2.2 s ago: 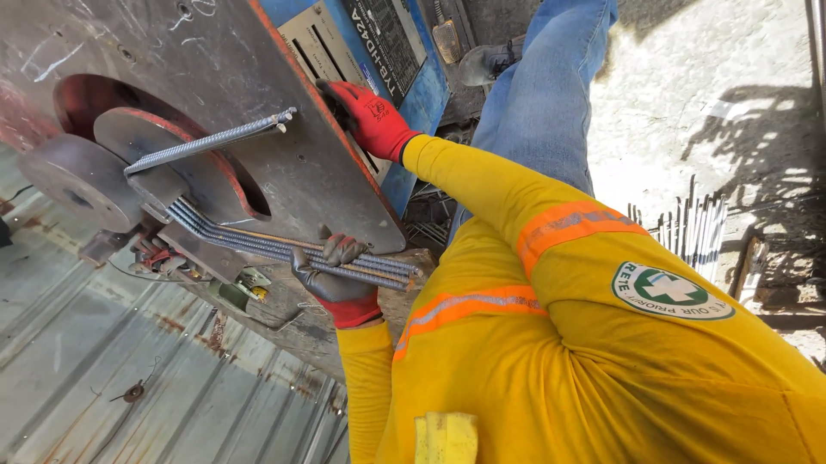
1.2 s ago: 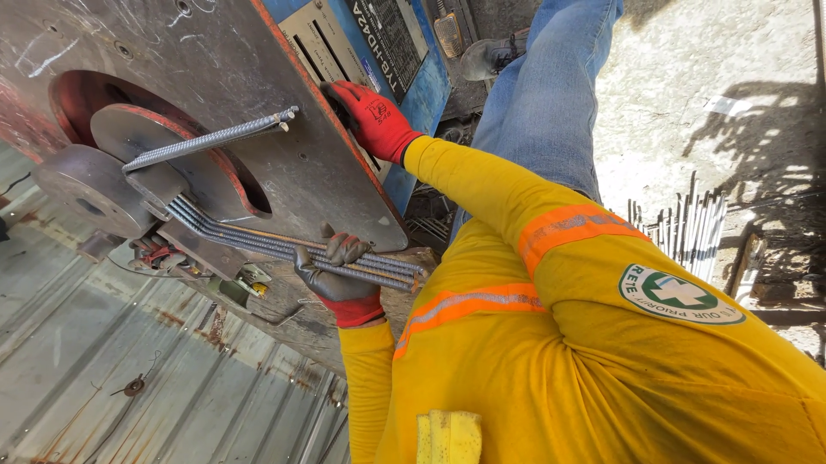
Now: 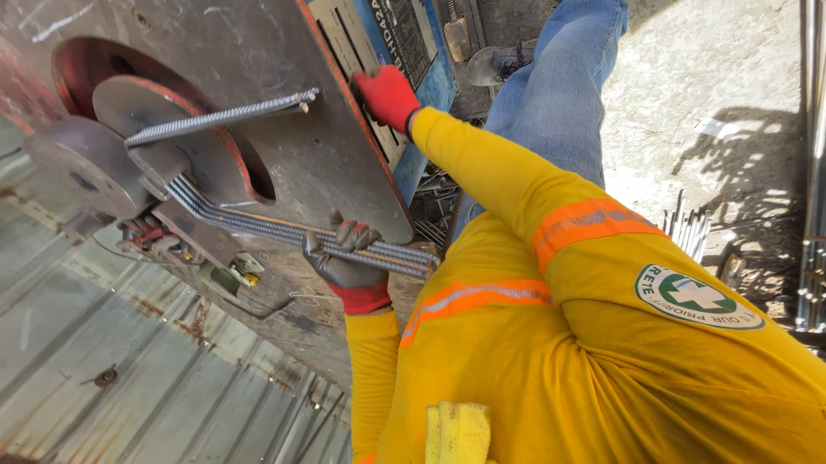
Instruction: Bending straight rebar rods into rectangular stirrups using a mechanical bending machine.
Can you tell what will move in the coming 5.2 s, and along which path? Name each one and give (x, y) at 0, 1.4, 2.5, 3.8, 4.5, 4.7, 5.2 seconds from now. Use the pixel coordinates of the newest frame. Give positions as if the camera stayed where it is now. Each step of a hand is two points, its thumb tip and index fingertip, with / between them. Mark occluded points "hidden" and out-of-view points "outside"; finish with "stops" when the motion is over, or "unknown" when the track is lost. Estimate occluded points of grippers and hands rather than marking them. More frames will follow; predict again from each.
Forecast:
bundle of bent steel rebar rods: (245, 223) (265, 294) (275, 251) (292, 230) (253, 272) (241, 283) (266, 274)
left hand: (309, 238)/(333, 216) (263, 248)/(265, 229) (249, 209)/(257, 197) (265, 181)/(265, 165) (205, 242)/(213, 238) (190, 265)/(201, 259) (223, 279)/(230, 272)
right hand: (358, 76)/(372, 90) (370, 311)/(383, 303) (384, 314)/(369, 280) (393, 314)/(370, 281) (378, 316)/(360, 285) (384, 315)/(379, 293) (407, 275)/(381, 238)

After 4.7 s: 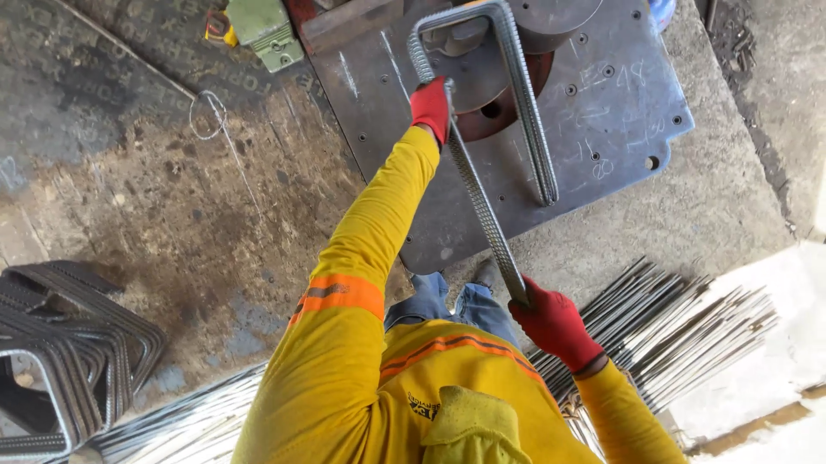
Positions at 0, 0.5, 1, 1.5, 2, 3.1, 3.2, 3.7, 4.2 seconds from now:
bundle of bent steel rebar rods: (458, 148) (458, 169) (458, 168) (491, 104) (475, 106) (442, 131) (441, 127) (434, 132) (454, 116)
left hand: (448, 80)/(450, 91) (435, 113)/(435, 117) (400, 137)/(402, 140) (453, 112)/(446, 113) (436, 110)/(437, 111) (365, 112)/(372, 116) (367, 108)/(376, 115) (359, 102)/(376, 113) (299, 68)/(274, 43)
right hand: (519, 306)/(517, 293) (556, 314)/(551, 285) (650, 190)/(616, 168) (697, 14)/(695, 12) (586, 79)/(588, 57) (536, 91)/(547, 87) (532, 92)/(545, 90) (506, 103)/(527, 93) (522, 89)/(553, 76)

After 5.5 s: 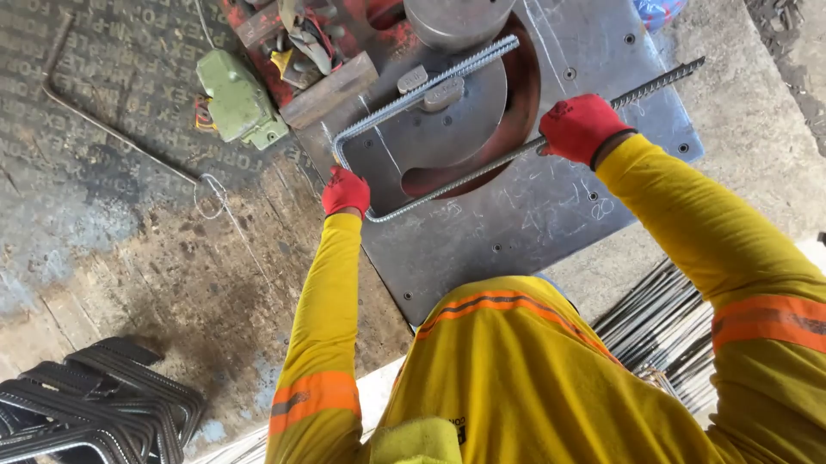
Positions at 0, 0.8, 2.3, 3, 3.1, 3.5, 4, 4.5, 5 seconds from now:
bundle of bent steel rebar rods: (458, 183) (461, 179) (465, 180) (454, 187) (459, 187) (459, 179) (462, 202) (454, 206) (452, 172)
left hand: (360, 177)/(339, 173) (359, 173)/(334, 167) (371, 194)/(353, 188) (366, 196)/(348, 190) (366, 196)/(348, 190) (374, 195)/(354, 189) (374, 203)/(356, 197) (375, 160)/(363, 153) (354, 223)/(366, 218)
right hand: (546, 144)/(562, 140) (590, 134)/(597, 115) (612, 115)/(639, 109) (621, 119)/(646, 110) (617, 118)/(642, 109) (605, 103)/(634, 97) (637, 139)/(677, 128) (604, 175)/(625, 158) (600, 154)/(624, 122)

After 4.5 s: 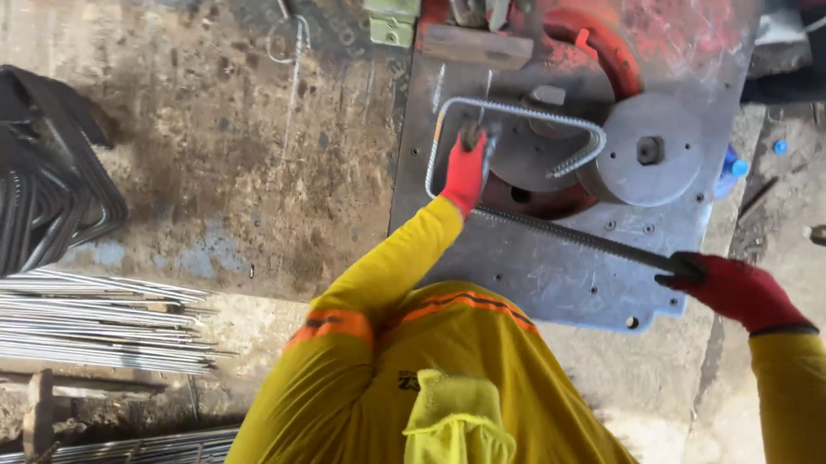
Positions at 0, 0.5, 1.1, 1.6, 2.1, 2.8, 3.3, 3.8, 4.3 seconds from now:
bundle of bent steel rebar rods: (523, 220) (533, 193) (536, 104) (528, 110) (543, 115) (547, 117) (543, 116) (552, 117) (542, 114)
left hand: (493, 135)/(481, 121) (423, 171)/(433, 174) (415, 159)/(430, 176) (429, 168)/(451, 185) (444, 155)/(428, 150) (437, 150)/(429, 149) (446, 149)/(426, 126) (461, 99)/(460, 94) (444, 146)/(430, 138)
right hand: (660, 281)/(676, 280) (651, 263)/(679, 254) (665, 136)/(711, 133) (642, 144)/(679, 139) (580, 187)/(594, 183) (565, 187)/(567, 183) (561, 196)/(568, 186) (562, 198)/(556, 201) (563, 197)/(558, 201)

